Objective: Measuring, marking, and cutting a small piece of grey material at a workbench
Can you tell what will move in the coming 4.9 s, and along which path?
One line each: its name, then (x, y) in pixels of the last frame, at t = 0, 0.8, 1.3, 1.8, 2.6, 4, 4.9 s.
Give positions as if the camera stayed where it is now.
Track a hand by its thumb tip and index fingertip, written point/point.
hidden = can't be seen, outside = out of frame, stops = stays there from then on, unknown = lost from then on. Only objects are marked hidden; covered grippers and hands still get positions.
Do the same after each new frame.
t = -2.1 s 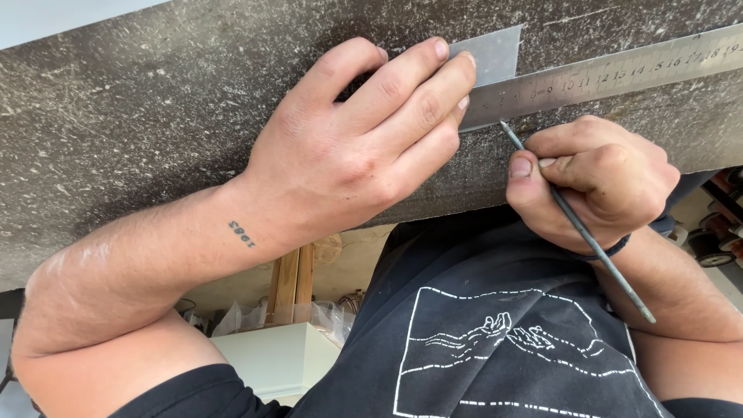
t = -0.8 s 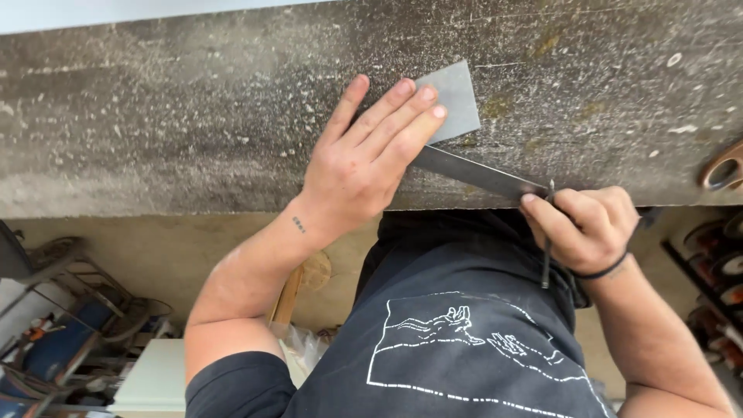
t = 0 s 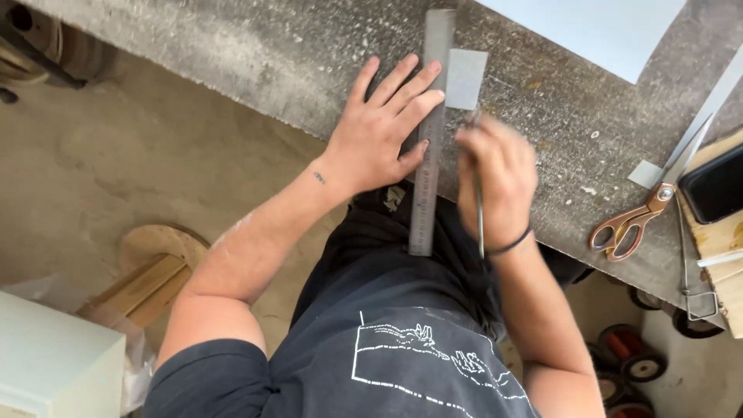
steel ruler: (432, 134) (429, 129) (431, 127) (431, 114) (433, 113) (438, 118) (437, 131)
thin metal scribe: (478, 192) (493, 123) (491, 116) (526, 96) (530, 42) (535, 47) (531, 134)
left hand: (434, 143)/(440, 96) (443, 136)/(436, 79) (442, 141)/(439, 85) (443, 139)/(438, 86) (440, 133)/(437, 89) (452, 136)/(440, 87) (452, 149)/(440, 92)
right hand: (467, 151)/(459, 136) (469, 102)/(465, 92) (462, 96)/(465, 80) (497, 67)/(493, 40) (469, 34)/(492, 39) (464, 40)/(484, 48) (473, 106)/(490, 115)

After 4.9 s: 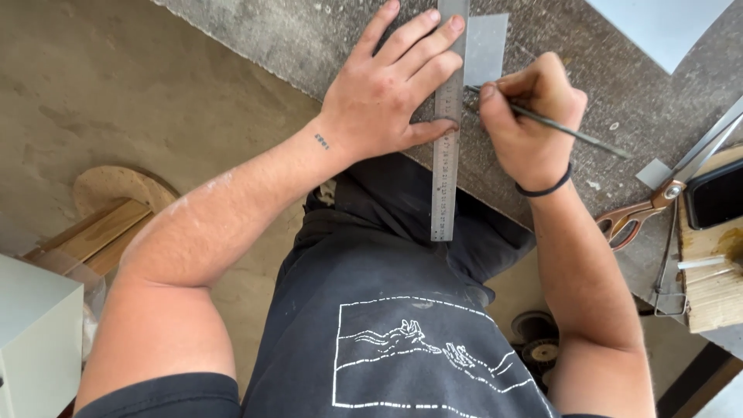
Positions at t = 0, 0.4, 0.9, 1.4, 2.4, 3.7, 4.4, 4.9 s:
small grey square sheet: (482, 50) (482, 50) (482, 50) (482, 50) (482, 50) (482, 50) (390, 117) (415, 127)
steel ruler: (448, 107) (448, 104) (447, 102) (466, 106) (486, 111) (479, 116) (473, 61) (502, 82)
thin metal scribe: (550, 122) (604, 41) (602, 48) (599, 47) (591, 45) (525, 174) (521, 125) (610, 137)
left hand: (464, 131)/(456, 60) (464, 128)/(455, 60) (462, 125)/(453, 61) (484, 128)/(477, 64) (501, 127)/(491, 63) (491, 121)/(493, 54) (388, 142)/(379, 85) (397, 151)/(407, 117)
right hand: (490, 81)/(508, 94) outside/(550, 16) (530, 4)/(545, 20) (531, 7)/(543, 21) (531, 4)/(542, 29) (495, 123)/(491, 119) (494, 87)/(492, 68) (591, 157)/(599, 167)

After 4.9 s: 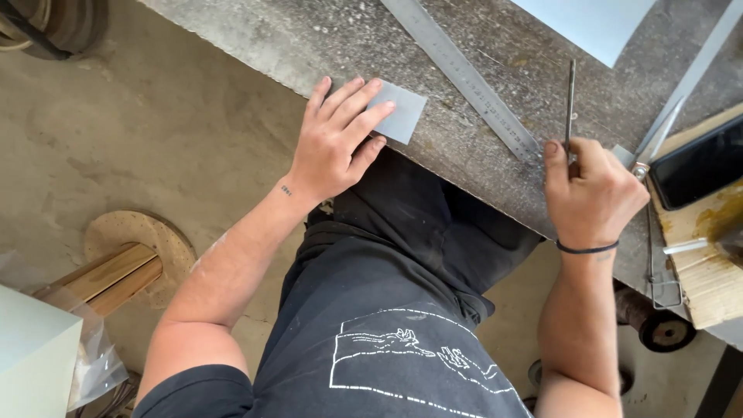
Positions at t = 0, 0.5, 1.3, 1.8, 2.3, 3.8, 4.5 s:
small grey square sheet: (398, 111) (431, 139) (423, 142) (526, 210) (508, 215) (497, 179) (492, 178)
thin metal scribe: (570, 122) (555, 121) stops
copper-handled scissors: (640, 171) (636, 181) (652, 224) (569, 220) (569, 192) (477, 218) (474, 219)
left hand: (385, 135)/(391, 105) (404, 166)/(418, 128) (387, 145)/(397, 142) (486, 218)/(499, 212) (486, 222)/(479, 226) (485, 190)/(481, 191) (483, 192)/(483, 188)
right hand: (556, 140)/(566, 149) (602, 200)/(620, 196) (613, 280)/(615, 265) (506, 268)/(499, 224) (500, 234)/(509, 225) (442, 271)/(444, 243) (442, 269)/(446, 251)

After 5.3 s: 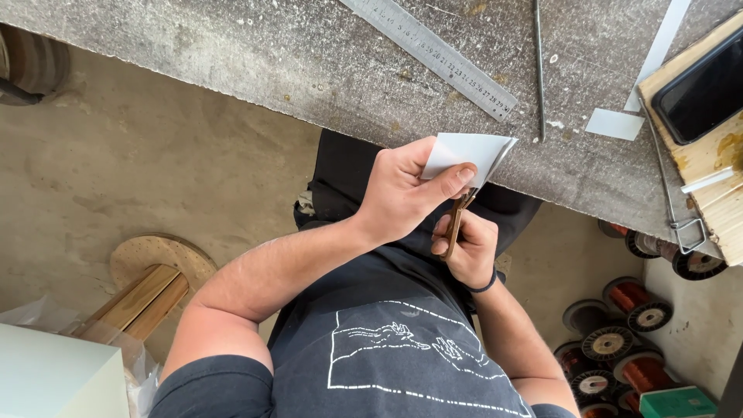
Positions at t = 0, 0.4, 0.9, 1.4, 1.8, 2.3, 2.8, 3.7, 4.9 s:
small grey square sheet: (467, 157) (462, 156) (365, 101) (347, 79) (316, 69) (313, 64) (294, 49) stops
steel ruler: (419, 44) (419, 44) (419, 44) (419, 44) (419, 44) (383, 36) (323, 55) (322, 60) (316, 52)
thin metal scribe: (540, 69) (540, 69) (540, 69) (540, 69) (540, 69) (540, 69) (540, 69) (491, 40) outside
copper-handled scissors: (467, 197) (468, 195) (563, 159) (592, 124) (578, 117) (578, 78) stops
left hand: (467, 171)/(467, 169) (464, 168)/(464, 168) (366, 151)/(345, 83) (375, 160)/(363, 109) (318, 114)/(317, 94) (327, 116)/(312, 83) (335, 105)/(326, 50) (336, 97)/(323, 60) (333, 89)/(320, 57)
right hand: (433, 248)/(439, 232) (433, 244)/(438, 231) (496, 205)/(506, 195) (548, 166)/(585, 167) (535, 146)/(536, 135) (390, 153)/(402, 111) (335, 177)/(345, 104) (485, 75)/(503, 56) outside

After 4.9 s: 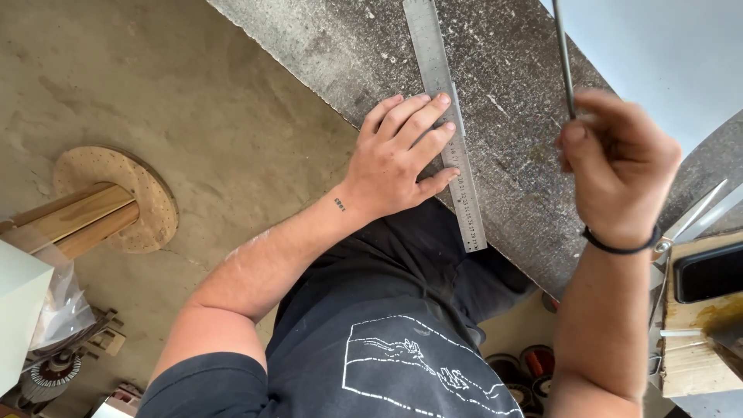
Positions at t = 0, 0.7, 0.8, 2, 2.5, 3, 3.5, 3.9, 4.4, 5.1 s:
thin metal scribe: (567, 75) (599, 173) (601, 142) (579, 66) (603, 117) (599, 83) (555, 72) (550, 72) (548, 75) (547, 139)
right hand: (572, 120)/(576, 99) (594, 153)/(587, 162) (556, 129)/(568, 138) (582, 89)/(561, 98) (588, 108)/(566, 97) (504, 72)/(518, 78) (469, 63)/(494, 73) (467, 61)/(490, 76) (464, 62)/(491, 80) (477, 121)/(501, 139)

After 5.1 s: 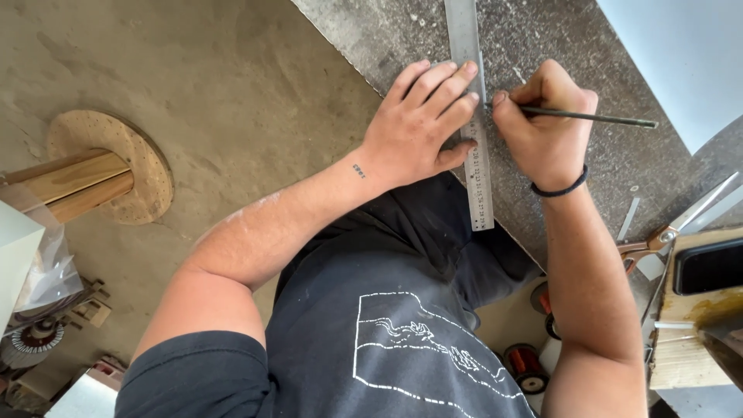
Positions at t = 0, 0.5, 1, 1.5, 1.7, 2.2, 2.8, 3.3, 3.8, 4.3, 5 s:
small grey square sheet: (441, 65) (441, 65) (441, 65) (441, 65) (441, 65) (442, 70) (446, 93) (440, 79) (437, 74) stops
steel ruler: (472, 100) (468, 97) (470, 100) (471, 104) (470, 104) (476, 105) (491, 94) (474, 88) (460, 88) (460, 93) (460, 97)
thin metal scribe: (571, 115) (573, 78) (578, 36) (564, 117) (562, 128) (483, 201) (483, 198) (473, 188) (456, 181) (482, 188) (578, 69)
left hand: (480, 144)/(472, 99) (478, 141)/(468, 100) (478, 142)/(468, 103) (478, 143)/(467, 103) (477, 143)/(470, 101) (469, 145)/(479, 102) (429, 109)/(457, 83) (458, 161)/(462, 94) (453, 137)/(462, 88) (452, 143)/(464, 85) (459, 149)/(462, 84)
right hand: (502, 92)/(526, 111) (506, 87)/(520, 96) (499, 27)/(516, 41) (501, 90)/(523, 108) (503, 102)/(523, 117) (469, 169)/(474, 159) (482, 164)/(478, 151) (465, 152)/(465, 143) (456, 148)/(453, 130) (477, 153)/(469, 124) (496, 48)/(519, 60)

